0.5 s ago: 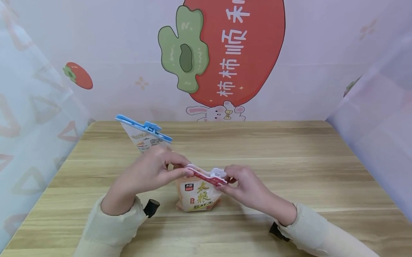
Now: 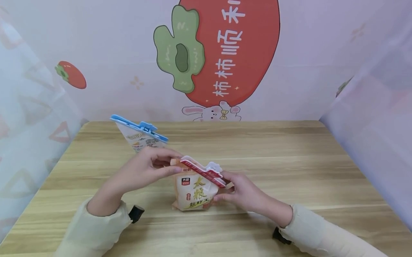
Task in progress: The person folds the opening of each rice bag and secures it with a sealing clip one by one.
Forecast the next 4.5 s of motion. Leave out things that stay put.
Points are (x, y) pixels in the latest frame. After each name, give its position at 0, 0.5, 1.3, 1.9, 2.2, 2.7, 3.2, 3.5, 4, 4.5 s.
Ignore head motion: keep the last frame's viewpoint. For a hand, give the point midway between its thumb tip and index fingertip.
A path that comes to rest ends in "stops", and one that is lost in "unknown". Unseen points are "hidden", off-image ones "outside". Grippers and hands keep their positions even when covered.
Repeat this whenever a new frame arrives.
orange and white rice bag: (194, 188) (193, 188) (195, 188) (202, 179) (205, 173) (206, 162) (206, 155) (206, 151) (207, 147) (207, 144)
red and white sealing clip: (204, 171) (204, 172) (205, 172) (213, 164) (216, 157) (216, 149) (216, 142) (216, 138) (216, 135) (217, 132)
left hand: (182, 168) (178, 187) (184, 194) (193, 183) (195, 177) (197, 166) (197, 158) (196, 154) (198, 150) (198, 147)
right hand: (212, 193) (211, 192) (210, 194) (218, 185) (220, 179) (221, 168) (221, 161) (220, 156) (220, 152) (220, 150)

